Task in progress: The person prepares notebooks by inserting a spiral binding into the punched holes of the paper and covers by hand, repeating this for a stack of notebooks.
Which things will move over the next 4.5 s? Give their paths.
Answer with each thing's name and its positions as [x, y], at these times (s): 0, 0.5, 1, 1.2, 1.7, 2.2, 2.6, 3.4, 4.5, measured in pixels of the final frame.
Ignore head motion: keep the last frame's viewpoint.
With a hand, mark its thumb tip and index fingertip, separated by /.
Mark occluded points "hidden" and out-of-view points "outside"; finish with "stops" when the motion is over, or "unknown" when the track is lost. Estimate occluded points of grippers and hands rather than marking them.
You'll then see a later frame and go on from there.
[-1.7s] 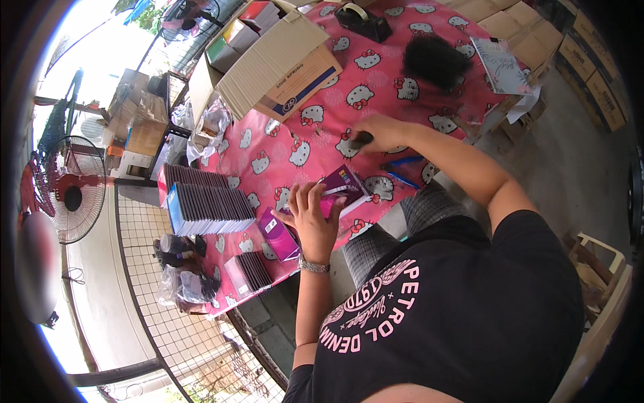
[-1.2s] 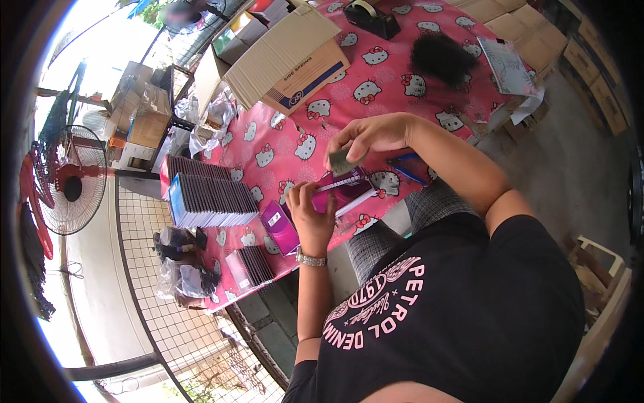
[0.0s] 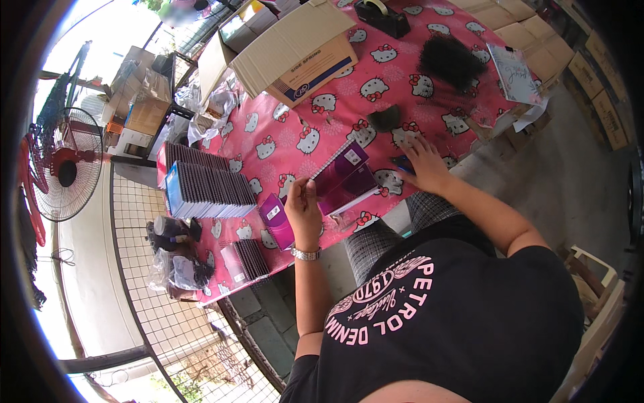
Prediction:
blue-handled pliers: [404, 164] [372, 185] [374, 176] [375, 176] [357, 204] [411, 159] [438, 152] stops
purple notebook: [337, 171] [334, 164] [336, 163] [335, 163] [326, 164] [277, 222] [281, 211] stops
left hand: [314, 184]/[307, 179] [314, 175]/[305, 171] [310, 185]/[305, 177] [311, 185]/[307, 179] [309, 193]/[307, 181] [259, 207]/[253, 199] [331, 191]/[317, 176] [339, 182]/[332, 170] [357, 177]/[351, 161]
right hand: [402, 171]/[403, 141] [372, 193]/[367, 162] [352, 207]/[338, 177] [350, 206]/[338, 178] [342, 212]/[333, 191] [407, 166]/[403, 144] [426, 101]/[424, 94] [364, 164]/[352, 159] [360, 172]/[353, 149]

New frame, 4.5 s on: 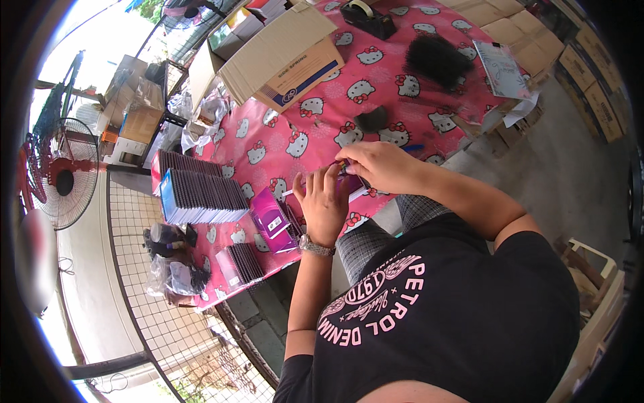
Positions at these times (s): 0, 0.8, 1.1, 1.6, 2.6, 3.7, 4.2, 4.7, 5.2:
dark green rubber pad: [371, 120] [357, 132] [347, 156] [345, 162] [337, 130] [367, 125] stops
blue-handled pliers: [412, 148] [412, 148] [412, 148] [412, 148] [412, 148] [319, 196] [374, 156] [408, 149] [408, 149]
purple notebook: [330, 187] [320, 191] [333, 188] [331, 188] [327, 185] [325, 164] [263, 215] [268, 218] [268, 218]
left hand: [342, 180]/[335, 165] [332, 185]/[320, 176] [343, 183]/[329, 172] [341, 181]/[324, 170] [319, 181]/[306, 171] [303, 190]/[296, 176] [255, 235]/[252, 234] [348, 199]/[345, 190] [329, 183]/[325, 171]
right hand: [344, 175]/[337, 153] [357, 149]/[342, 138] [360, 164]/[331, 158] [359, 165]/[324, 164] [340, 149]/[328, 136] [329, 208]/[317, 187] [376, 168]/[374, 150] [413, 108]/[413, 103] [354, 162]/[344, 158]

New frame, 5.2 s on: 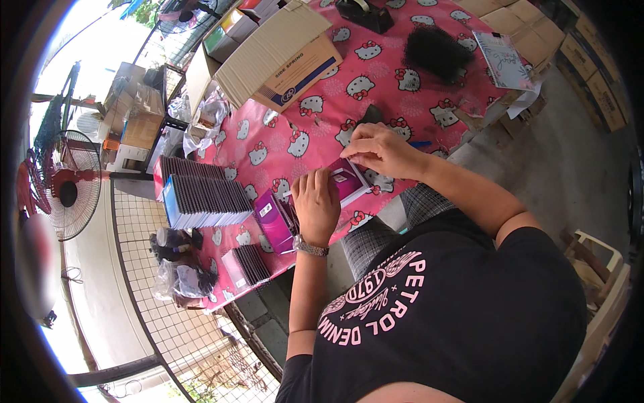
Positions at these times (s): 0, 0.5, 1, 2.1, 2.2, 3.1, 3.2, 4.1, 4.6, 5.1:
dark green rubber pad: [371, 116] [371, 116] [371, 116] [353, 155] [355, 155] [319, 163] [322, 167] [382, 118] stops
blue-handled pliers: [417, 145] [417, 145] [417, 145] [417, 145] [417, 145] [417, 145] [417, 145] [333, 201] [370, 166] [400, 145]
purple notebook: [332, 184] [329, 186] [337, 184] [333, 189] [334, 187] [328, 187] [328, 186] [331, 166] [275, 193] [274, 220]
left hand: [332, 180]/[327, 169] [337, 177]/[331, 172] [343, 180]/[336, 165] [342, 185]/[327, 175] [341, 184]/[327, 174] [320, 186]/[304, 179] [318, 185]/[303, 179] [310, 189]/[306, 179] [260, 207]/[259, 199] [274, 209]/[257, 205]
right hand: [357, 159]/[347, 155] [353, 175]/[350, 166] [352, 180]/[347, 162] [355, 164]/[340, 165] [354, 164]/[341, 162] [328, 168]/[314, 167] [331, 168]/[318, 166] [350, 215]/[336, 184] [375, 178]/[370, 152] [316, 252]/[308, 231]

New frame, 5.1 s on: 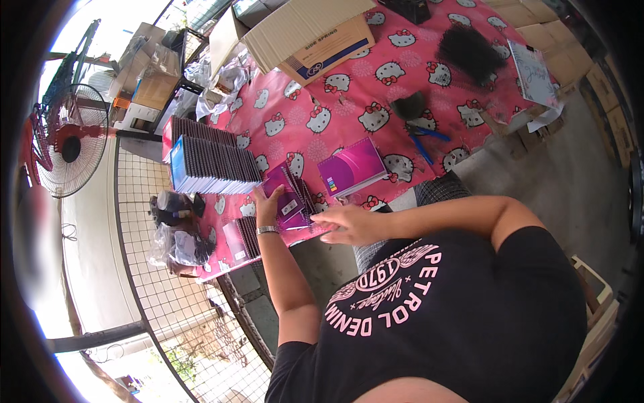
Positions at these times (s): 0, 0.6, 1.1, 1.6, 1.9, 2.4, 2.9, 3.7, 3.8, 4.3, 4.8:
purple notebook: [283, 192] [291, 178] [283, 176] [367, 158] [362, 159] [359, 163] [235, 215] [215, 235] [214, 236] [222, 240] [222, 240]
small bundle of purple spiral notebooks: [292, 199] [295, 192] [288, 167] [355, 140] [352, 137] [349, 145] [244, 210] [228, 233] [228, 238] [233, 238] [233, 238]
left hand: [285, 182]/[267, 176] [283, 186]/[289, 187] [283, 187]/[278, 160] [365, 169]/[318, 126] [362, 168]/[320, 130] [376, 173]/[350, 139] [225, 207]/[243, 200] [220, 233]/[219, 228] [220, 233]/[217, 227] [207, 225]/[196, 221] [334, 127]/[343, 134]
right hand: [326, 231]/[320, 208] [306, 206]/[311, 190] [316, 194]/[305, 120] [371, 173]/[361, 99] [367, 173]/[358, 102] [372, 175]/[358, 119] [251, 218]/[257, 189] [212, 249]/[231, 235] [210, 237]/[214, 213] [454, 78]/[458, 70] [431, 75]/[432, 67]

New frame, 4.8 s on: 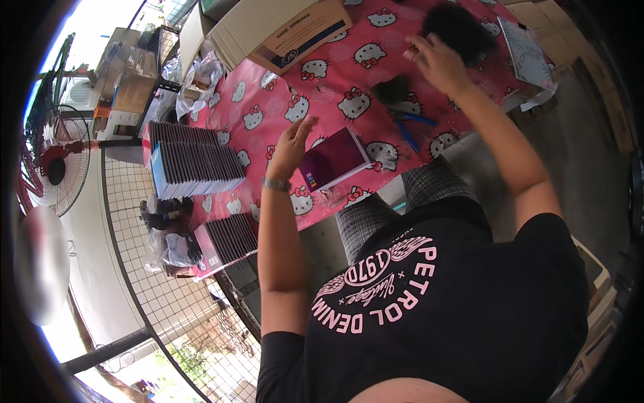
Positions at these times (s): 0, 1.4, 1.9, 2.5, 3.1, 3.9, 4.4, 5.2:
dark green rubber pad: [390, 90] [390, 90] [390, 90] [390, 90] [390, 90] [360, 136] [348, 128] [347, 101]
purple notebook: [331, 159] [344, 156] [343, 159] [342, 161] [347, 158] [343, 162] [348, 157] [349, 153]
stack of unbound purple notebooks: [334, 162] [356, 163] [373, 165] stops
left hand: [310, 120]/[321, 125] [360, 178]/[360, 159] [341, 160]/[340, 148] [347, 157]/[345, 149] [359, 164]/[355, 149] [335, 161]/[323, 147] [327, 159]/[318, 147] [319, 151]/[312, 144]
right hand: [412, 57]/[413, 48] [367, 93]/[362, 93] [363, 144]/[353, 136] [360, 157]/[362, 143] [366, 114]/[371, 100] [371, 144]/[349, 138] [350, 143]/[331, 137] [350, 123]/[343, 108]

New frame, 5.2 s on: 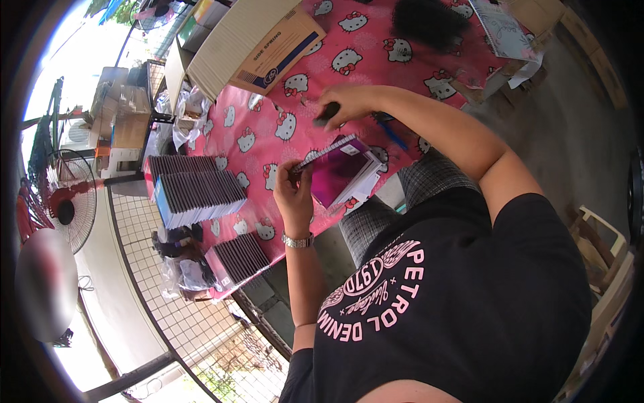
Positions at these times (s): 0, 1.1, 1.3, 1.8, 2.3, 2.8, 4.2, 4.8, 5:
dark green rubber pad: [326, 114] [356, 103] [356, 103] [356, 103] [356, 103] [356, 103] [350, 145] [327, 154] [322, 153]
blue-handled pliers: [390, 131] [330, 194] [361, 139] [401, 120] [401, 120] [401, 120] [401, 120] [401, 120] hidden
purple notebook: [333, 165] [314, 146] [274, 178] [278, 206] stops
left hand: [306, 167]/[299, 162] [297, 180]/[292, 172] [270, 201]/[270, 200] [344, 185]/[337, 170] [323, 180]/[322, 162] [329, 166]/[323, 161] [343, 169]/[330, 157] [318, 174]/[311, 163] [317, 172]/[309, 161]
right hand: [332, 134]/[324, 121] [334, 197]/[324, 182] [369, 155]/[363, 128] [417, 53]/[409, 45] [354, 141]/[341, 135] [346, 165]/[338, 156] [360, 151]/[339, 150] [340, 160]/[318, 159] [334, 159]/[313, 159]

